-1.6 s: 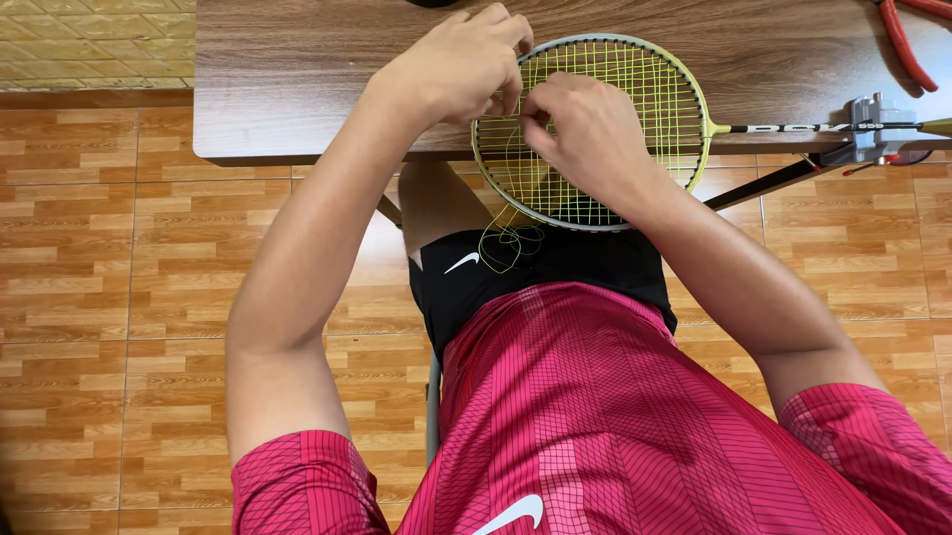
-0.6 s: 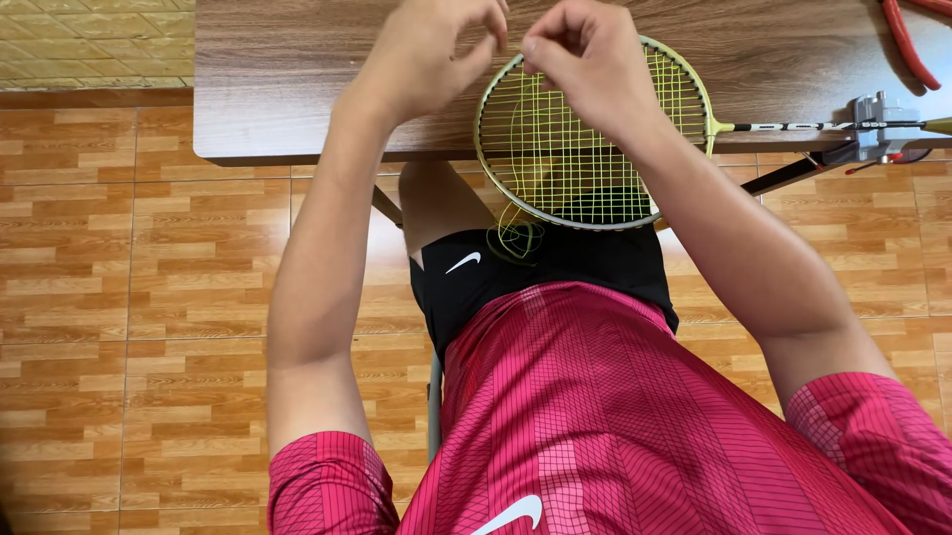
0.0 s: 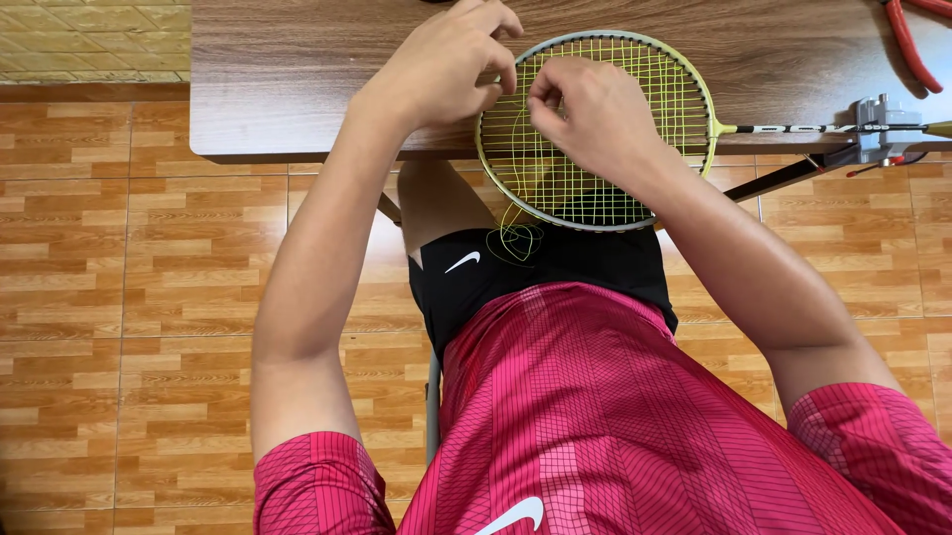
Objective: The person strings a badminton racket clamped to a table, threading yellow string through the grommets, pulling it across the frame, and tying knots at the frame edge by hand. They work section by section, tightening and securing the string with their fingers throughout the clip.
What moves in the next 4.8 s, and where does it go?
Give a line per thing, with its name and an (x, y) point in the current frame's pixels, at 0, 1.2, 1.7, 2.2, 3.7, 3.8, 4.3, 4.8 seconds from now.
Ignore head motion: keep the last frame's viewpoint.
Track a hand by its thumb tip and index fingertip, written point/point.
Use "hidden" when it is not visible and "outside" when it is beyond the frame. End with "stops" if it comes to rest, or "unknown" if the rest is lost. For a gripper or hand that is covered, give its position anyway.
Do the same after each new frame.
left hand: (491, 93)/(505, 89) (490, 81)/(517, 89) (491, 81)/(515, 89) (500, 91)/(504, 82) (511, 43)/(512, 26) (512, 50)/(516, 29) (524, 58)/(534, 44) (524, 61)/(536, 48)
right hand: (534, 100)/(545, 100) (539, 94)/(551, 93) (535, 96)/(549, 94) (532, 93)/(548, 92) (551, 74)/(555, 75) (556, 80)/(561, 79) (555, 93)/(563, 95) (555, 94)/(562, 95)

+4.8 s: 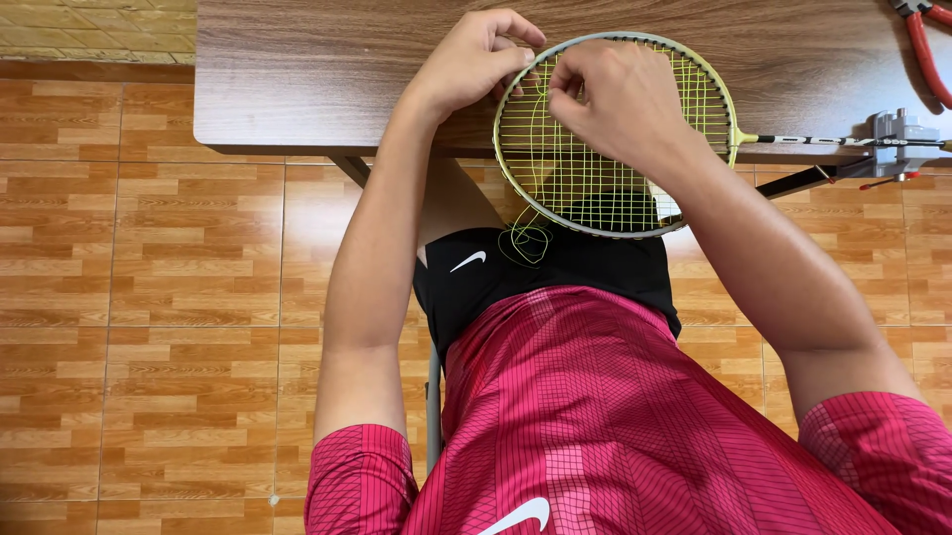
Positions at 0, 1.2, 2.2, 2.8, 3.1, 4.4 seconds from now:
left hand: (528, 56)/(539, 43) (537, 54)/(549, 33) (539, 52)/(526, 52) (536, 50)/(532, 47) outside/(528, 9) (526, 23)/(525, 26)
right hand: (559, 90)/(565, 92) (552, 88)/(562, 90) (540, 74)/(557, 79) (536, 66)/(560, 62) (533, 22)/(532, 32) (557, 63)/(559, 65)

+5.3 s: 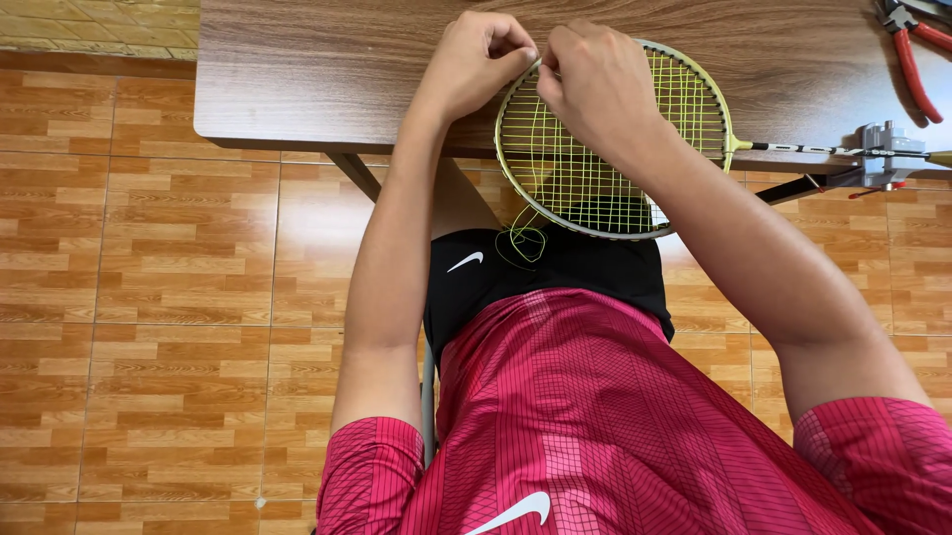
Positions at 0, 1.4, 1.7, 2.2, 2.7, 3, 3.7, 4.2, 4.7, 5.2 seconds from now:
yellow racket string: (527, 217) hidden hidden (408, 22) (496, 40) (484, 27) (474, 12) (475, 16) (468, 18) (476, 25)

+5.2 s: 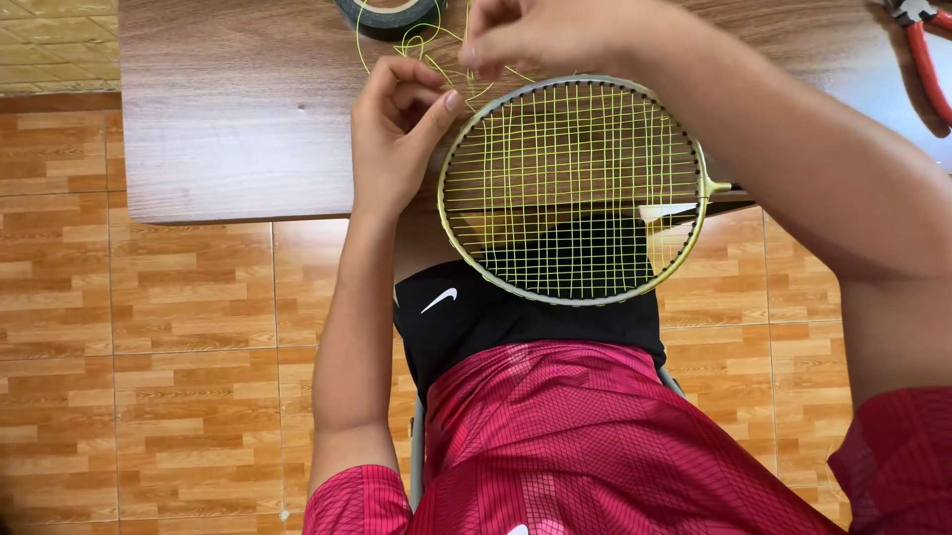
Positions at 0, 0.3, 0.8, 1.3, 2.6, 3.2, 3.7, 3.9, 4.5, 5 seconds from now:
yellow racket string: (428, 52) (432, 61) (431, 58) (424, 60) (418, 78) stops
left hand: (458, 97)/(434, 81) (448, 91)/(446, 95) (442, 85)/(440, 93) (434, 91)/(435, 100) (376, 125)/(382, 131) (437, 137)/(433, 138) (460, 132)/(460, 119) (460, 131)/(460, 121) (455, 140)/(459, 125) (456, 139)/(457, 124)
right hand: (464, 61)/(478, 66) (479, 50)/(492, 57) (478, 69)/(492, 77) (458, 97)/(472, 88) (453, 103)/(473, 104) (456, 93)/(475, 98) (458, 56)/(470, 65) (463, 57)/(473, 67) (456, 78)/(467, 81) (454, 79)/(467, 81)

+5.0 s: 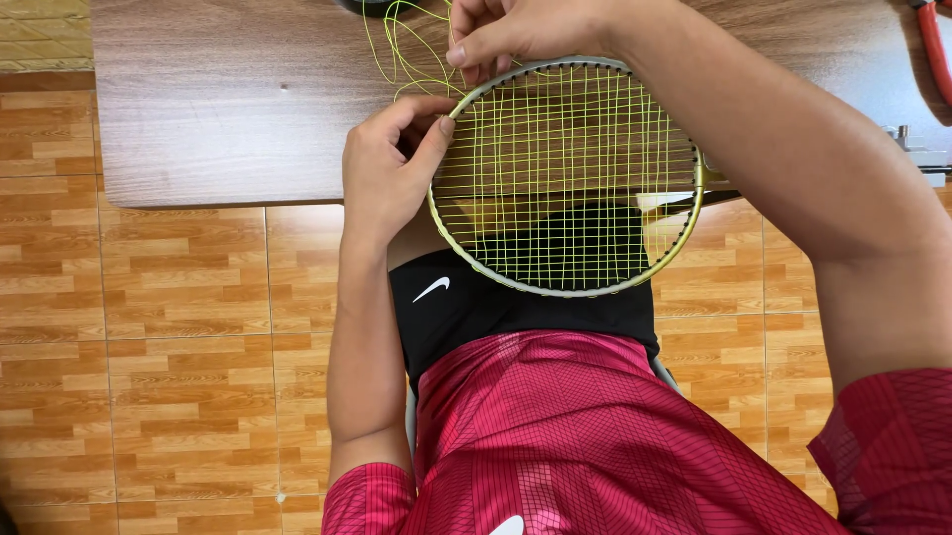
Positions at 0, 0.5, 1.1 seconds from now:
right hand: (447, 56)/(461, 58) (452, 56)/(464, 58) (466, 57)/(470, 59)

